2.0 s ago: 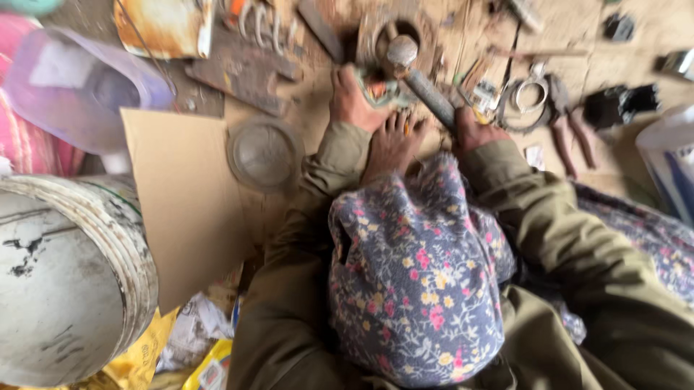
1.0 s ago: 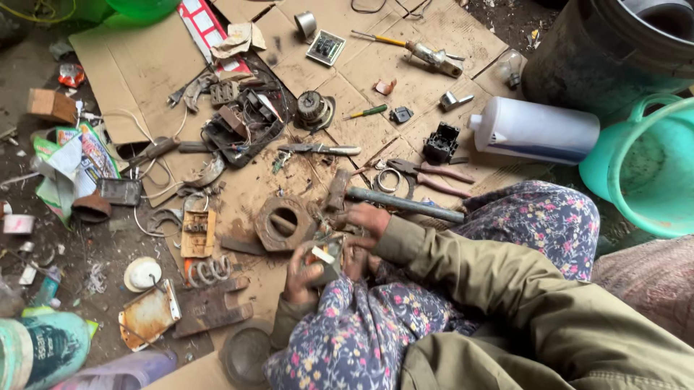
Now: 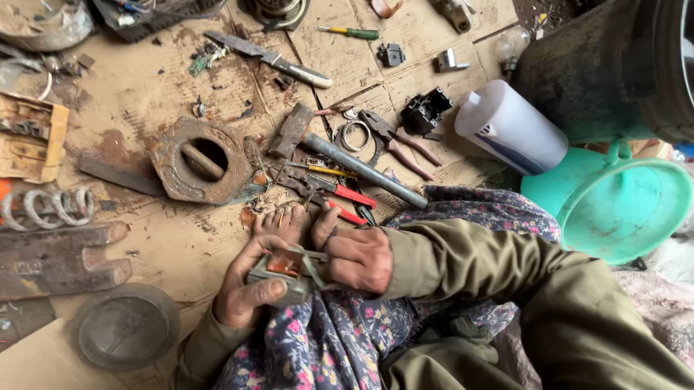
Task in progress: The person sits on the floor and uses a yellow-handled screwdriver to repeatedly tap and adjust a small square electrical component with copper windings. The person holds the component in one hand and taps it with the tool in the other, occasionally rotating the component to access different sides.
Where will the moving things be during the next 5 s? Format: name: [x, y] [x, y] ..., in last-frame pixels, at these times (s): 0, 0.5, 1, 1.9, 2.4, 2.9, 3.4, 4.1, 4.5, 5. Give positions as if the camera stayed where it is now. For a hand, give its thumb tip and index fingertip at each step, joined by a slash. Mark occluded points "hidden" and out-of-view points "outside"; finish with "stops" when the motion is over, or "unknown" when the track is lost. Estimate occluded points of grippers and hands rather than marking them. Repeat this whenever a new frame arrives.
small square transformer with copper windings: [282, 275] [260, 237] [237, 243] [196, 215] [223, 216] [207, 304] [223, 280] [227, 343] [223, 328] [289, 189]
gray metal lamination piece: [311, 266] [291, 221] [402, 303] [292, 155] stops
left hand: [275, 281]/[282, 247] [260, 250]/[274, 206] [290, 221]/[294, 200] [297, 144]/[273, 150] [281, 181]/[263, 175] [209, 287]/[200, 273] [237, 293]/[221, 251] [264, 371]/[205, 303] [262, 358]/[216, 281] [225, 241]/[275, 151]
right hand: [335, 276]/[337, 267] [323, 247]/[324, 232] [393, 253]/[399, 244] [562, 256]/[510, 108] [485, 358]/[399, 183] [309, 336]/[262, 207] [236, 310]/[232, 243] [257, 368]/[232, 309] [254, 346]/[219, 290] [319, 237]/[320, 142]

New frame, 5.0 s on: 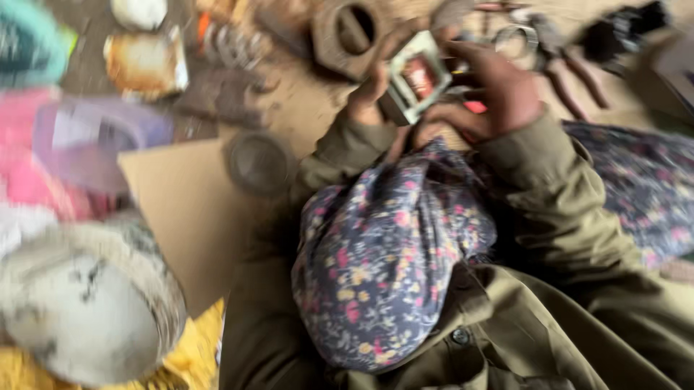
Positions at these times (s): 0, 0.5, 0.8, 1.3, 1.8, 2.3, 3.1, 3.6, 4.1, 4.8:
small square transformer with copper windings: [416, 77] [442, 83] [304, 35] [276, 68] [387, 57] [386, 63] [394, 81] [416, 88] [396, 104] [408, 116]
yellow screwdriver with blue grip: [476, 34] [476, 34] [476, 34] [473, 62] [629, 42] [468, 143] [448, 145] [545, 127] [541, 161] [515, 164]
left hand: [369, 93]/[413, 39] [409, 65]/[454, 20] [241, 36]/[296, 21] [210, 67]/[253, 43] [333, 27]/[400, 6] [338, 36]/[385, 19] [347, 64]/[394, 33] [404, 93]/[440, 42] [339, 46]/[434, 63] [370, 100]/[431, 66]
right hand: [431, 130]/[448, 50] [425, 128]/[467, 45] [547, 33]/[561, 16] [489, 87]/[503, 88] [536, 84]/[537, 71] [510, 192]/[502, 154] [486, 192]/[484, 161] [598, 172]/[596, 141] [578, 202]/[593, 167] [551, 213]/[564, 187]

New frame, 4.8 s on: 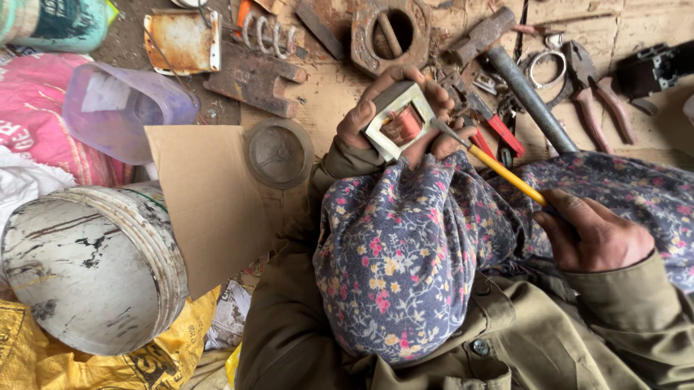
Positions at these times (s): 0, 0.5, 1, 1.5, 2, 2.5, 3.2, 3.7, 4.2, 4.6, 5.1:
small square transformer with copper windings: [400, 122] [407, 135] [427, 114] [415, 119] [405, 110] [413, 125] [396, 103] [406, 114] [416, 122] [422, 118] [425, 128]
yellow screwdriver with blue grip: [503, 173] [491, 170] [508, 152] [486, 155] [466, 148] [457, 122] [450, 141] [525, 136] [511, 166] [525, 161] [526, 140]
left hand: [366, 108]/[419, 79] [370, 106]/[444, 99] [432, 128]/[434, 77] [381, 99]/[434, 73] [392, 116]/[413, 55] [398, 137]/[396, 46] [409, 117]/[365, 40] [399, 145]/[401, 93] [393, 114]/[436, 70] [417, 132]/[441, 71] [403, 119]/[451, 84]
right hand: [541, 221]/[551, 196] [517, 213]/[526, 191] [555, 206]/[558, 176] [524, 196]/[524, 171] [490, 187]/[488, 165] [473, 166]/[479, 138] [473, 191]/[475, 169] [558, 198]/[571, 160] [592, 196]/[577, 168] [603, 187]/[583, 164] [610, 140]/[595, 130]

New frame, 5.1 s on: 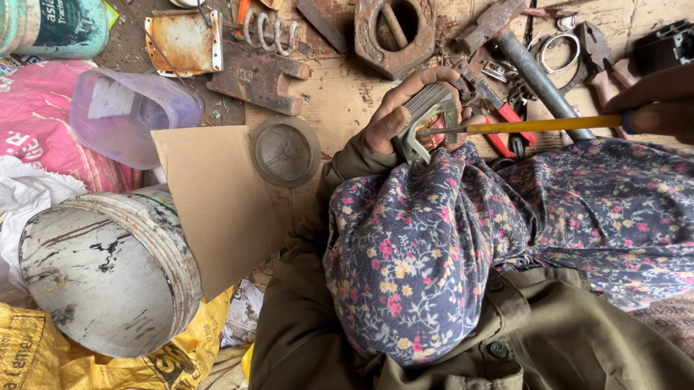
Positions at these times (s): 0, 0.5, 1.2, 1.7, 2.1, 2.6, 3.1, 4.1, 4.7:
small square transformer with copper windings: [427, 122] [411, 100] [382, 81] [385, 91] [402, 93] [400, 82] [412, 101] [414, 115] [398, 91]
yellow screwdriver with blue grip: [537, 126] [507, 126] [446, 127] [474, 112] [428, 128] [470, 97] [531, 18] [466, 128] [484, 106]
thin E-shaped metal lamination: hidden hidden hidden hidden hidden hidden hidden [406, 80] [456, 57]
left hand: [404, 115]/[453, 74] [371, 96]/[420, 51] [335, 72]/[369, 38] [376, 87]/[388, 45] [357, 99]/[397, 44] [424, 109]/[381, 33] [359, 69]/[427, 41] [360, 64]/[423, 69] [368, 57]/[415, 53]
right hand: [628, 120]/[611, 109] [594, 146]/[577, 130] [495, 163]/[484, 142] [547, 143]/[539, 123] [478, 168]/[470, 147] [528, 126]/[514, 98] [529, 90]/[549, 86] [493, 163]/[509, 147] [519, 138]/[533, 133]

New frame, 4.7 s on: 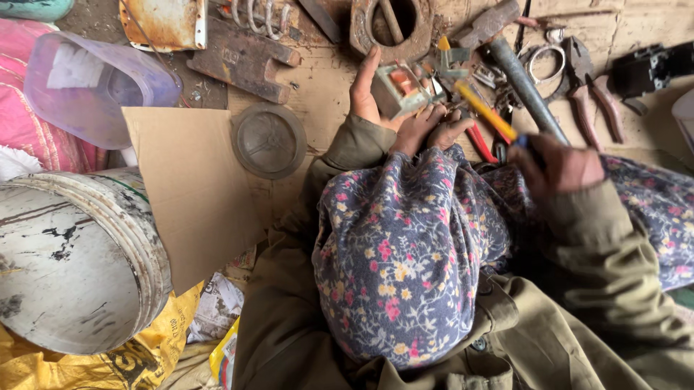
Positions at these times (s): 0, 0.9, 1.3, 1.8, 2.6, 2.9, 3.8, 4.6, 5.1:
small square transformer with copper windings: [399, 89] [395, 80] [387, 70] [383, 68] [381, 86] [387, 105] [395, 103] [399, 110] [408, 117]
yellow screwdriver with blue grip: [485, 112] [463, 168] [439, 148] [433, 125] [451, 157] [510, 151] [466, 160] [456, 166] [483, 164]
left hand: [371, 50]/[420, 52] [360, 56]/[392, 41] [355, 54]/[375, 37] [350, 51]/[357, 36] [333, 58]/[399, 38] [365, 111]/[402, 45] [403, 120]/[396, 54] [409, 131]/[394, 76] [412, 141]/[407, 83]
right hand: [517, 146]/[529, 142] [496, 210]/[505, 194] [476, 205]/[473, 218] [474, 193]/[464, 210] [484, 189]/[496, 169] [549, 202]/[565, 179] [513, 213]/[500, 232] [494, 217]/[483, 232] [539, 210]/[516, 224]

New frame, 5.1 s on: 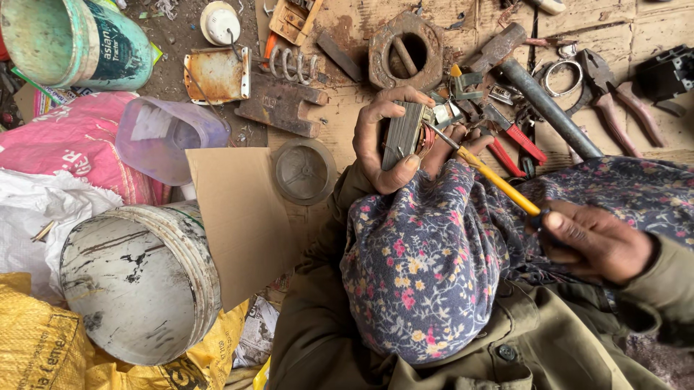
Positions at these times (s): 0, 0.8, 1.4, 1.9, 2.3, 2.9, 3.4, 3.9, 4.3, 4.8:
small square transformer with copper windings: [407, 135] [400, 130] [399, 131] [422, 126] [395, 127] [413, 161] [417, 168] [390, 132] [405, 155] [412, 135]
yellow screwdriver with blue grip: [493, 178] [472, 180] [457, 164] [504, 135] [552, 141] [545, 168] [550, 182] [519, 144] [515, 159] [480, 130]
left hand: [412, 156]/[401, 107] [411, 144]/[389, 106] [429, 138]/[402, 117] [421, 145]/[428, 108] [360, 111]/[405, 91] [388, 128]/[437, 134] [397, 141]/[446, 147] [367, 104]/[413, 102] [380, 124]/[426, 128] [389, 110]/[423, 106]
right hand: [554, 218]/[534, 235] [515, 228]/[504, 246] [508, 203]/[486, 222] [571, 173]/[581, 161] [597, 177]/[606, 151] [611, 193]/[607, 159] [618, 199]/[605, 167] [583, 189]/[575, 157] [553, 174]/[552, 150] [526, 152]/[525, 118]

